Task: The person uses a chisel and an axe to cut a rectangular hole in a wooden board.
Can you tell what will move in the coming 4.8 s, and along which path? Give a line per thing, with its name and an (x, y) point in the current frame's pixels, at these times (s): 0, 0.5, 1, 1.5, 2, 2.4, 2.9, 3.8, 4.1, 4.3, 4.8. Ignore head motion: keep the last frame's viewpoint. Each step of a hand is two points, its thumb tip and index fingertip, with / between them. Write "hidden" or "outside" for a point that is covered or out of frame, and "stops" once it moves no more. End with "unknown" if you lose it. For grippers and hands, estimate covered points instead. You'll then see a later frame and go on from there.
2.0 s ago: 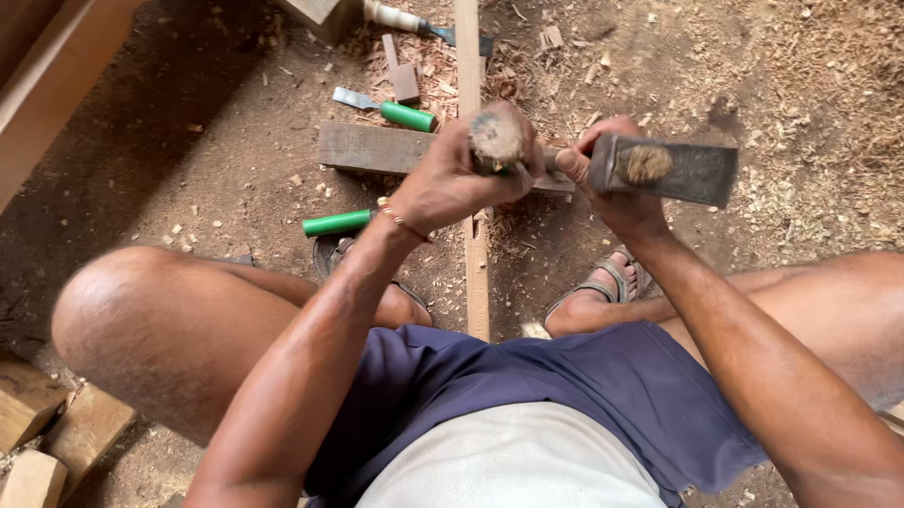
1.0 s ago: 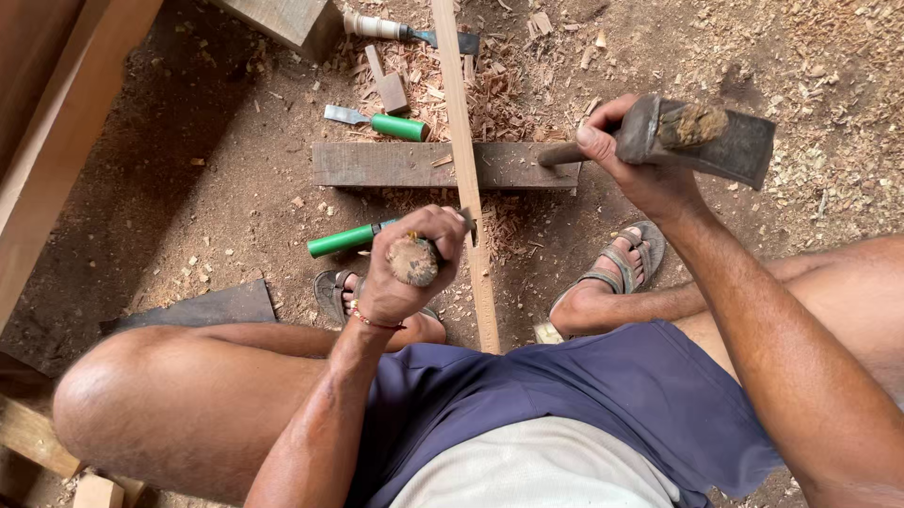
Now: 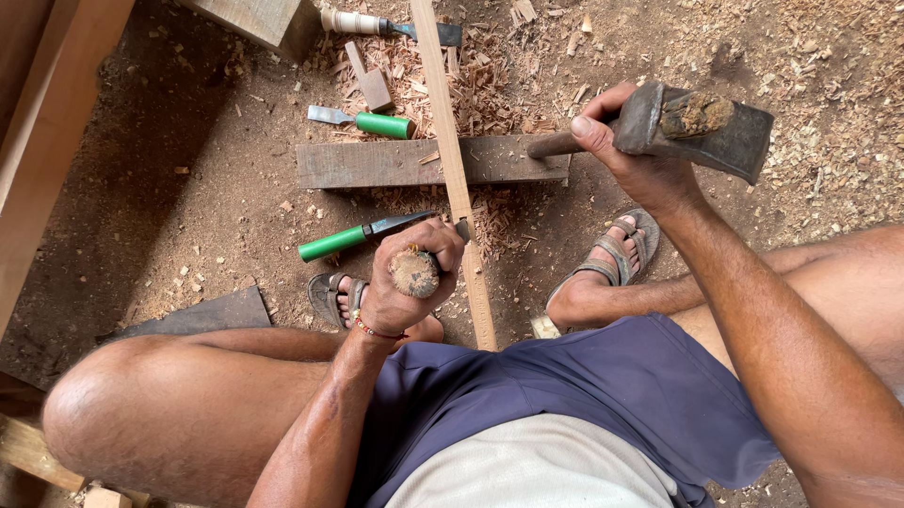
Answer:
axe with dark wooden handle: (671, 127) (664, 134) (662, 135) (652, 145) (604, 226) (518, 271) (517, 260) (479, 248) (477, 247) (528, 255) (486, 278)
left hand: (457, 269)/(446, 266) (457, 269)/(443, 266) (456, 276)/(447, 271) (456, 271)/(447, 264) (469, 278)/(460, 233) (470, 278)/(464, 247) (474, 273)/(469, 237) (476, 262)/(478, 238) (474, 262)/(482, 237) (477, 264)/(474, 237) (473, 253)/(482, 245)
right hand: (574, 131)/(583, 127) (566, 138)/(575, 136) (564, 136)/(573, 135) (554, 156)/(561, 149) (516, 244)/(520, 219) (471, 319)/(484, 258) (496, 263)/(511, 262) (501, 267)/(508, 262) (483, 253)/(490, 248) (499, 271)/(505, 262) (475, 303)/(468, 285)

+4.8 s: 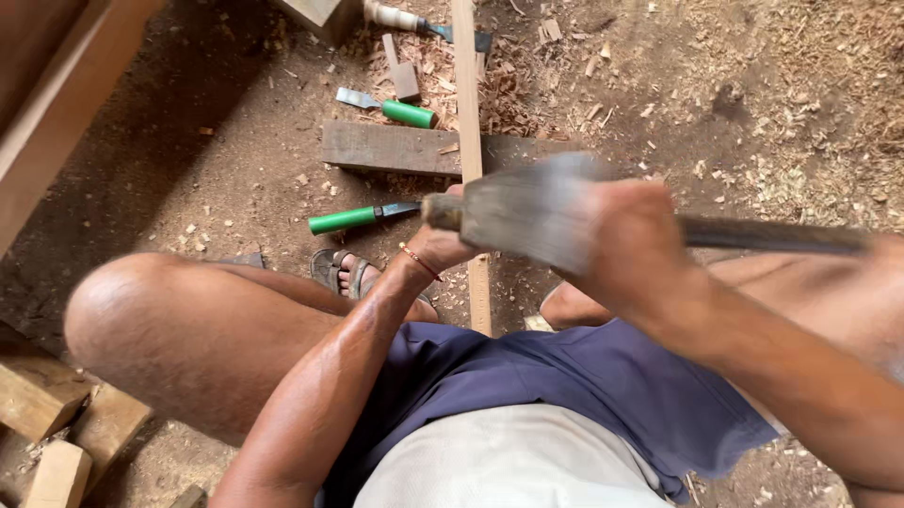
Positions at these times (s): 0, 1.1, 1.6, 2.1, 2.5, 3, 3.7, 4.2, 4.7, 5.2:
axe with dark wooden handle: (551, 214) (669, 175) (734, 166) (716, 164) (685, 152) (564, 183) (544, 202) (597, 206) (600, 238) (551, 218)
wide chisel with dark teal handle: hidden (435, 195) (456, 192) (457, 197) (469, 204) (479, 238) hidden hidden hidden hidden
left hand: (508, 227)/(516, 223) (472, 215)/(465, 197) (487, 210)/(478, 194) (483, 216)/(478, 202) (495, 225)/(491, 210) (509, 247)/(509, 215) (517, 244)/(511, 212) (513, 250)/(506, 213) (514, 248)/(507, 228) (507, 242)/(494, 202)
right hand: (534, 240)/(535, 218) (574, 197)/(606, 173) (594, 182)/(640, 142) (598, 200)/(609, 172) (575, 202)/(594, 167) (554, 198)/(565, 201) (554, 210)/(565, 214) (555, 210)/(569, 213) (535, 291)/(563, 227) (562, 220)/(569, 202)

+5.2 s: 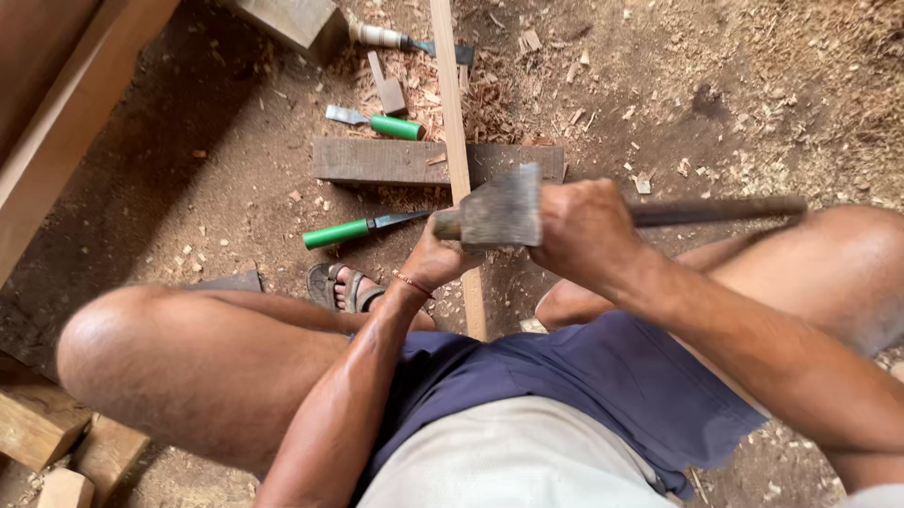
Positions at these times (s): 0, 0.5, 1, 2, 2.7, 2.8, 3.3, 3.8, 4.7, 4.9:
axe with dark wooden handle: (523, 214) (693, 115) (679, 86) (521, 194) (509, 210) (509, 195) (535, 203) (641, 117) (588, 197) (526, 202)
wide chisel with dark teal handle: hidden (428, 191) (421, 218) hidden hidden hidden (416, 211) (415, 207) (446, 215) (442, 212)
left hand: (486, 241)/(469, 201) (468, 203)/(455, 183) (447, 236)/(443, 220) (492, 223)/(484, 182) (493, 219)/(485, 203) (491, 221)/(484, 195) (449, 212)/(444, 192) (450, 213)/(440, 203) (492, 219)/(482, 193) (500, 212)/(491, 196)
right hand: (533, 215)/(538, 197) (561, 150)/(588, 115) (552, 144)/(592, 97) (505, 195)/(503, 189) (505, 198)/(513, 182) (486, 184)/(506, 179) (501, 189)/(521, 176) (542, 178)/(555, 144) (503, 228)/(505, 176) (498, 207)/(502, 166)

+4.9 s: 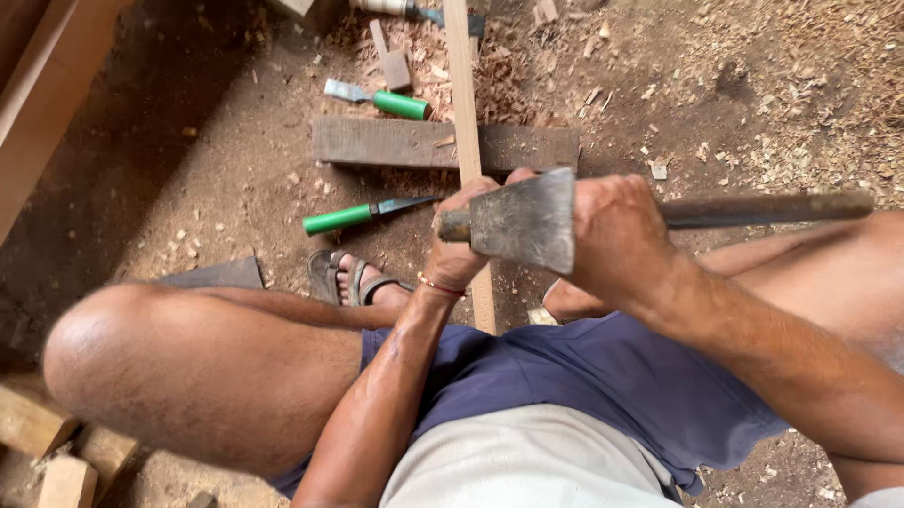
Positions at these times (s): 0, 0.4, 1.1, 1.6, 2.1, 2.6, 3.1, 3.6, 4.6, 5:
axe with dark wooden handle: (551, 222) (575, 227) (657, 144) (664, 135) (638, 175) (619, 261) (537, 220) (603, 194) (681, 86) (671, 99)
wide chisel with dark teal handle: (457, 226) (451, 222) (437, 215) (455, 220) (475, 235) (469, 226) (464, 217) (458, 207) (478, 77) (357, 192)
left hand: (517, 222)/(508, 205) (515, 222)/(511, 192) (477, 222)/(471, 212) (487, 233)/(480, 221) (508, 229)/(506, 211) (511, 229)/(506, 227) (520, 244)/(513, 212) (496, 226)/(488, 203) (424, 141)/(393, 114) (273, 202)/(284, 213)
right hand: (521, 224)/(526, 182) (498, 294)/(513, 176) (571, 196)/(585, 155) (578, 202)/(591, 159) (561, 224)/(570, 185) (521, 256)/(533, 234) (523, 217)/(550, 221) (564, 203)/(556, 191) (593, 88)/(601, 85) (580, 94)/(587, 89)

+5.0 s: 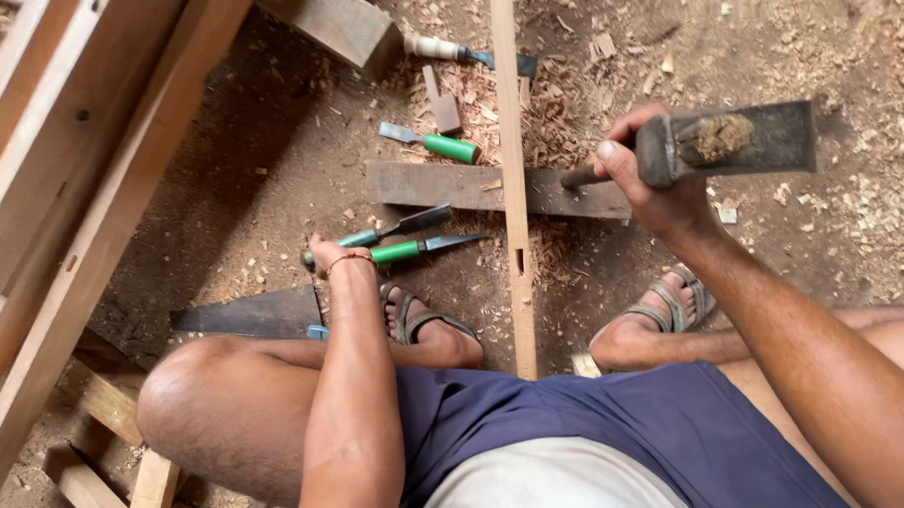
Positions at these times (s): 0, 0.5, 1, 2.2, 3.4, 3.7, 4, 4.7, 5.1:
axe with dark wooden handle: (702, 147) (698, 126) (693, 127) (686, 127) (602, 279) (558, 276) (559, 255) (666, 249) (680, 201)
narrow chisel with bright green handle: (418, 248) (415, 244) (397, 242) (444, 230) hidden hidden (485, 259) (512, 266) (422, 249)
left hand: (312, 225)/(322, 234) (379, 252)/(359, 280) (361, 230)/(356, 239) (492, 229)/(472, 225) (514, 253)/(512, 246) (527, 257)/(524, 235) (538, 271)/(524, 239) (558, 257)/(533, 250) (476, 234)/(455, 237)
right hand: (602, 140)/(610, 134) (606, 128)/(616, 122) (599, 129)/(607, 123) (591, 125)/(603, 117) (546, 315)/(570, 257) (530, 303)/(551, 252) (553, 275)/(577, 236) (563, 223)/(590, 219) (580, 189)/(606, 181)

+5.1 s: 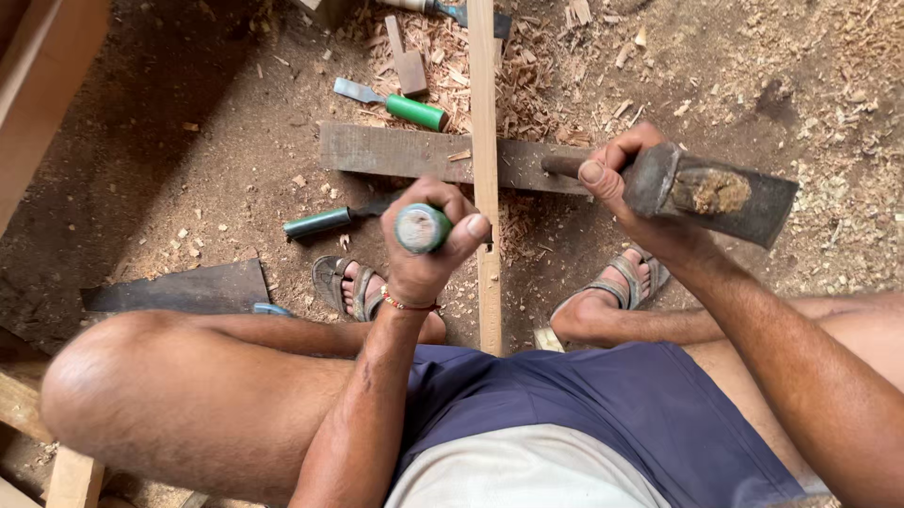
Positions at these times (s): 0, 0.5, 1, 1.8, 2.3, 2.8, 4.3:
axe with dark wooden handle: (685, 189) (686, 184) (704, 284) (663, 227) (679, 166) (675, 167) (659, 285)
narrow chisel with bright green handle: (429, 230) (467, 228) (507, 248) (518, 224) (456, 212) (456, 253) (506, 240)
left hand: (486, 215)/(462, 218) (517, 228)/(492, 227) (528, 254)/(523, 233) (551, 227)/(540, 215) (491, 221)/(458, 190) (481, 229)/(460, 217) (516, 272)/(538, 249)
right hand: (586, 174)/(611, 168) (587, 173)/(611, 165) (561, 225)/(591, 216) (564, 192)/(583, 194) (584, 164)/(598, 162) (577, 166)/(592, 165) (568, 256)/(586, 237)

